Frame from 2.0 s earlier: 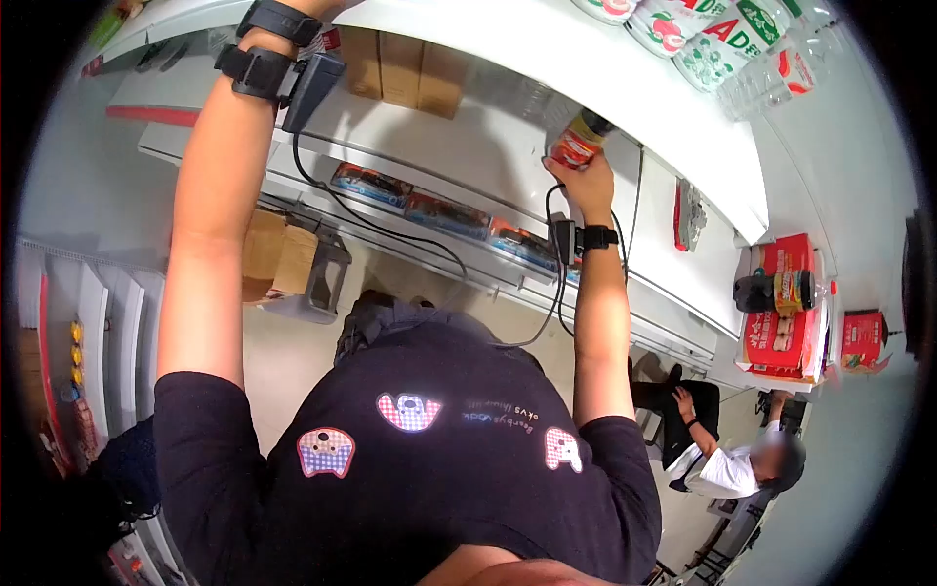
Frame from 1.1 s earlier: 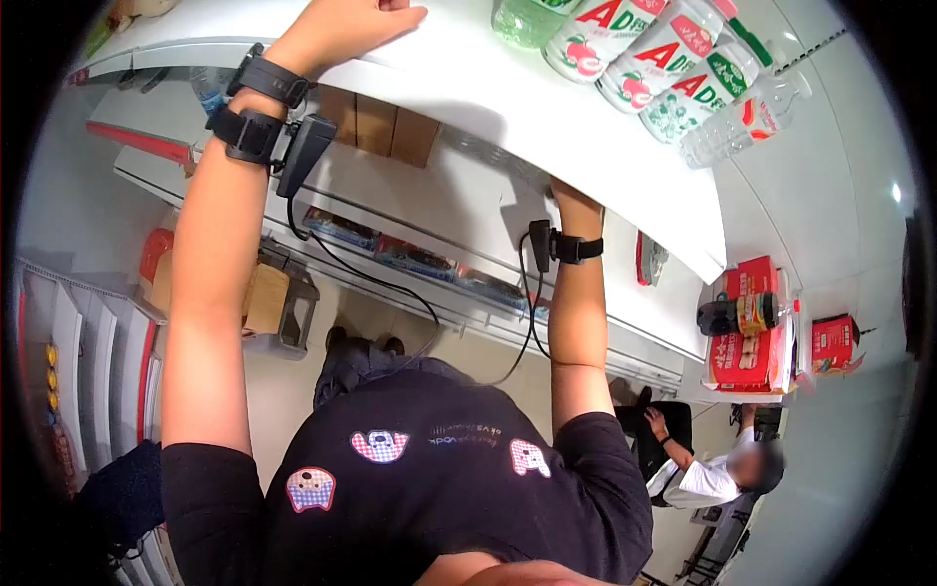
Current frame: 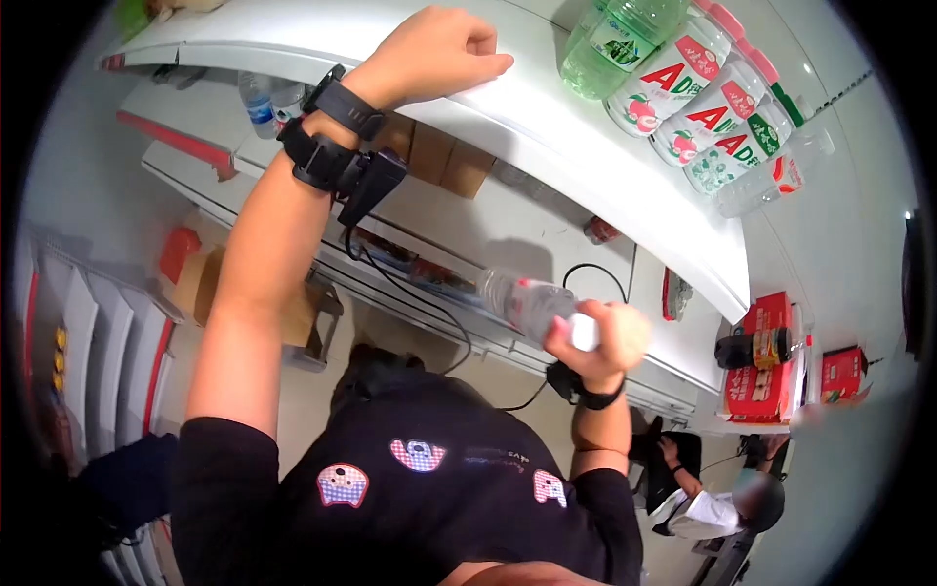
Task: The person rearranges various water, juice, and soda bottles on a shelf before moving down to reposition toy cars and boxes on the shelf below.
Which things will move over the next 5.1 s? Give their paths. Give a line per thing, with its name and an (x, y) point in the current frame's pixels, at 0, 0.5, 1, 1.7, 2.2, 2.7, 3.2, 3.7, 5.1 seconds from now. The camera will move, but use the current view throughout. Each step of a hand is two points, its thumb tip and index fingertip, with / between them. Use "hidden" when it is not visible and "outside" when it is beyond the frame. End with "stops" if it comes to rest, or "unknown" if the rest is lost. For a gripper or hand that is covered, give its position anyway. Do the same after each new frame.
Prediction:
clear water bottle with red label: (536, 306) (608, 11) outside outside outside outside outside outside hidden
clear water bottle with red label: hidden hidden hidden hidden hidden hidden (501, 196) (466, 262) outside
left hand: (511, 57)/(473, 62) (546, 81)/outside outside outside outside (568, 3)/outside (571, 4)/outside outside outside
right hand: (566, 309)/(590, 303) outside (629, 184)/(638, 219) (503, 254)/(512, 262) (593, 194)/(599, 185) (591, 172)/(597, 162) (546, 203)/(554, 189) (545, 244)/(579, 262) outside

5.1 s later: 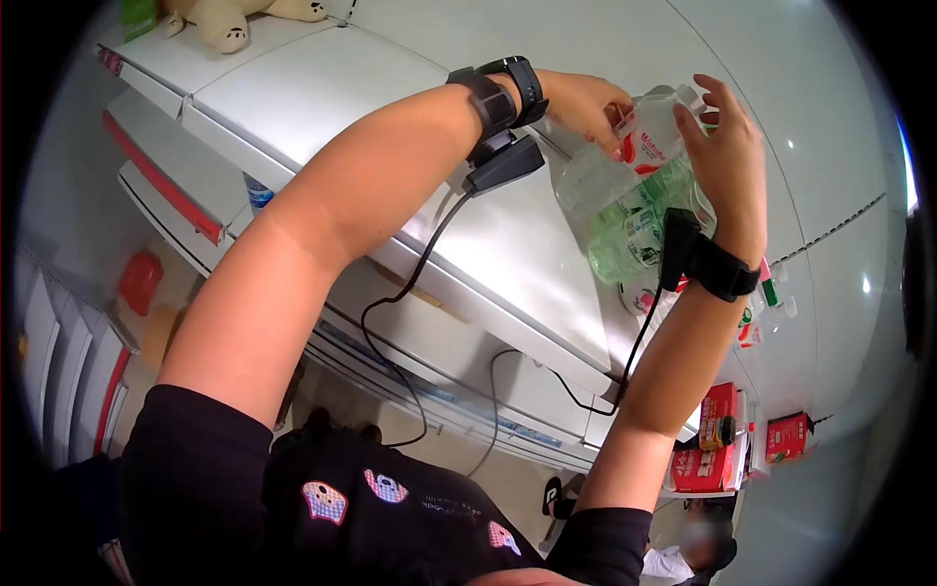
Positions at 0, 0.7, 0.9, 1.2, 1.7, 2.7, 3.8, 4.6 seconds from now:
green soda bottle: (638, 239) (638, 239) (638, 239) (660, 224) (655, 221) (649, 234) stops
left hand: (620, 154)/(628, 131) (616, 152)/(630, 118) (598, 178)/(604, 141) (593, 181)/(593, 147) (593, 182)/(603, 134) (562, 192)/(562, 160) (569, 201)/(545, 161) (565, 205)/(563, 178)
right hand: (682, 97)/(697, 85) (768, 126)/(771, 127) (766, 143)/(775, 148) (721, 157)/(735, 167) (719, 150)/(732, 162) (818, 264)/(822, 235) (546, 277)/(561, 260) (513, 364)/(555, 348)

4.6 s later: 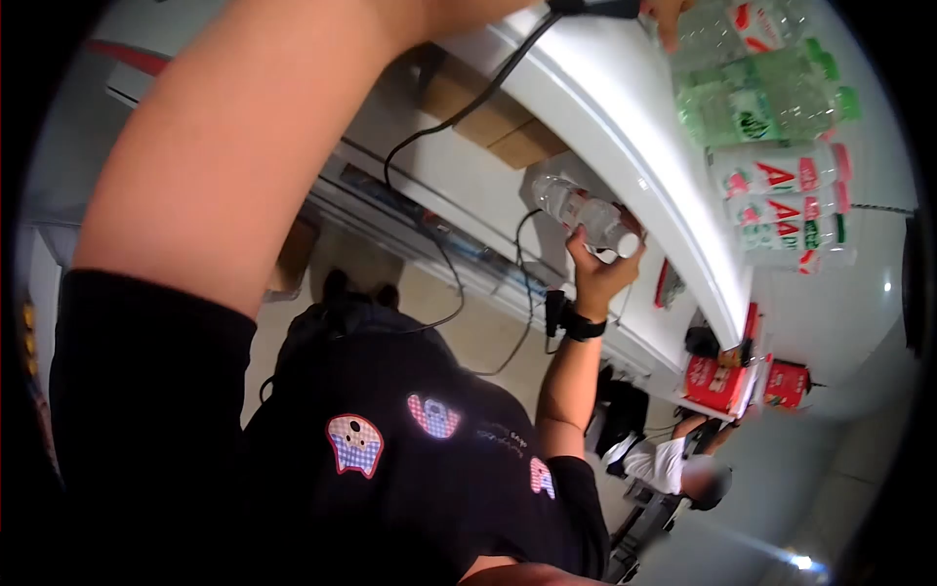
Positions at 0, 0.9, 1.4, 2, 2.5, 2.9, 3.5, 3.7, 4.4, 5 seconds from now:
clear water bottle with red label: (583, 212) (810, 282) (748, 48) (733, 45) (740, 46) stops
green soda bottle: (761, 111) (761, 111) (761, 111) (761, 111) (761, 111) (761, 111) (767, 110) (753, 105) (735, 84) (735, 84)
left hand: (665, 54)/(658, 29) (666, 48)/(663, 27) (666, 29)/(665, 13) (644, 21)/(642, 11) (643, 18)/outside (635, 41)/(622, 12) (674, 89)/(638, 39) (675, 91)/(631, 31) (663, 89)/(620, 28) (653, 80)/(633, 37)

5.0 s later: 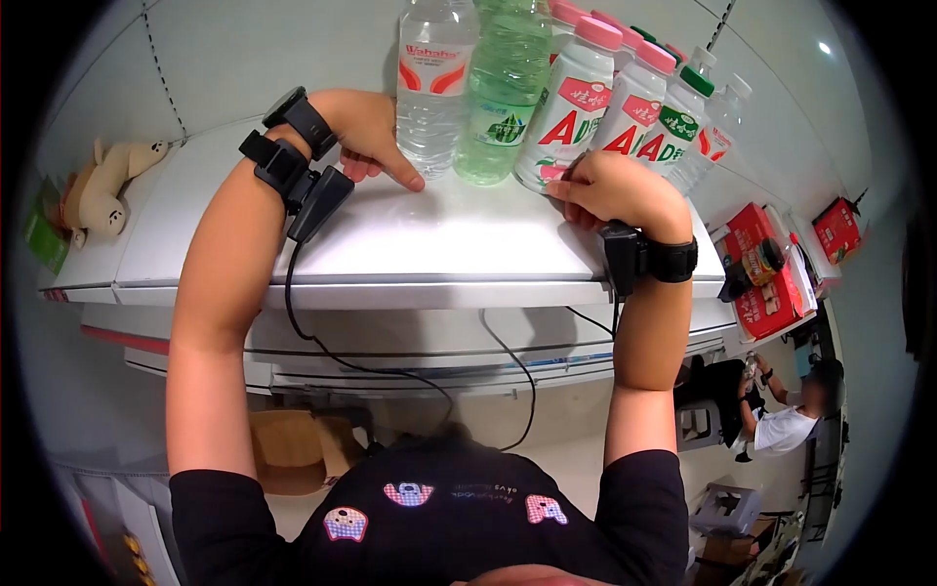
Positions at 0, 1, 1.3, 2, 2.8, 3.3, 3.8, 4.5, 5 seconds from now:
clear water bottle with red label: hidden hidden hidden hidden hidden hidden (515, 399) (425, 195) (296, 144)
white AD drink bottle with pink cap: (568, 113) (567, 138) stops
left hand: (410, 184)/(376, 167) (371, 205)/(314, 192) (349, 190)/(305, 192) (323, 181)/(289, 200) (305, 184)/(286, 198) unknown
right hand: (552, 181)/(580, 210) (564, 262)/(583, 257) (591, 356)/(619, 322) (510, 204)/(515, 183) (505, 182)/(512, 161) unknown

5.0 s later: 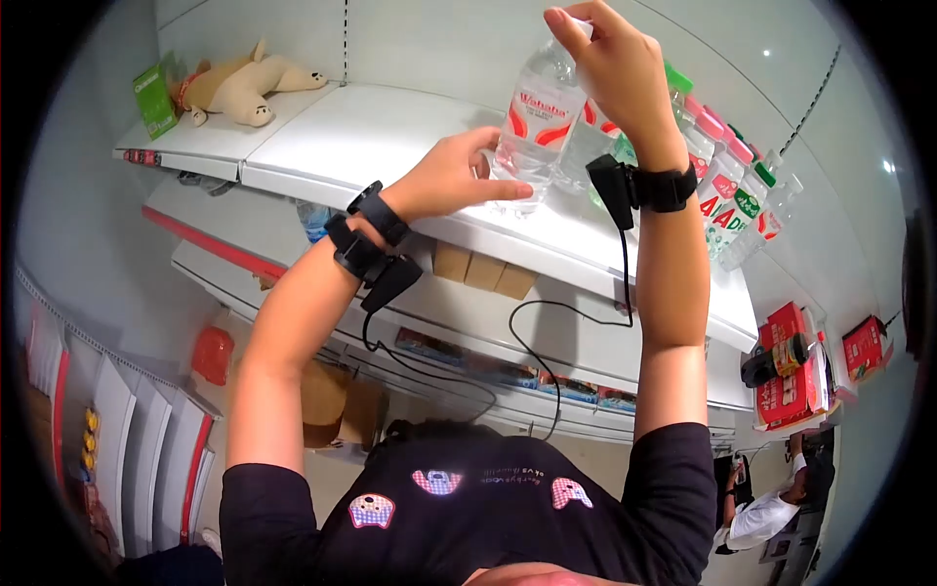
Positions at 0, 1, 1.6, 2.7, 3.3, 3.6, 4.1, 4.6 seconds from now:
clear water bottle with red label: (591, 132) (591, 132) (591, 132) (604, 123) (605, 123) (604, 118) (607, 125) (612, 123)
clear water bottle with red label: (540, 120) (560, 76) stops
left hand: (527, 188)/(520, 146) (551, 120)/(532, 92) (547, 118)/(532, 92) (548, 134)/(548, 133) (548, 145)/(548, 138) (547, 145)/(548, 138) (549, 145)/(551, 130) (543, 152)/(549, 135)
right hand: (558, 15)/(574, 29) (636, 62)/(635, 64) (622, 61)/(619, 60) (614, 49)/(644, 63) (616, 49)/(644, 63) (612, 48)/(642, 60) (625, 48)/(660, 62) (483, 358)/(484, 347)

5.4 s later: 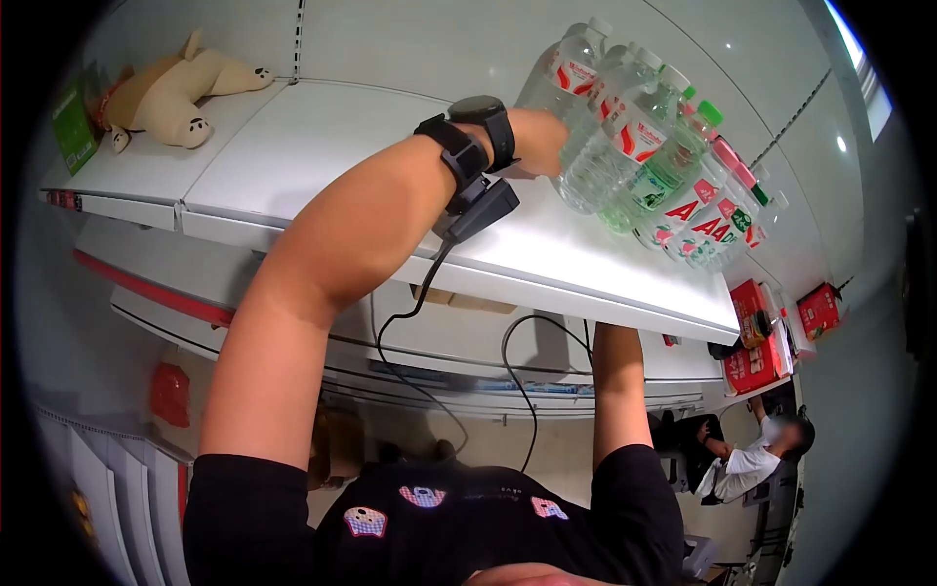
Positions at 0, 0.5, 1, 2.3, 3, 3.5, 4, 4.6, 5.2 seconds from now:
clear water bottle with red label: hidden (576, 329) (649, 386) (582, 102) (576, 96) hidden hidden (564, 94) (564, 94)
left hand: (547, 164)/(547, 146) (533, 163)/(535, 137) (539, 152)/(543, 133) (545, 163)/(510, 142) (561, 151)/(523, 121) unknown
right hand: (622, 239)/(633, 235) (604, 327)/(625, 329) (747, 362)/(776, 335) (592, 23)/(609, 16) (704, 427)/(704, 384) unknown

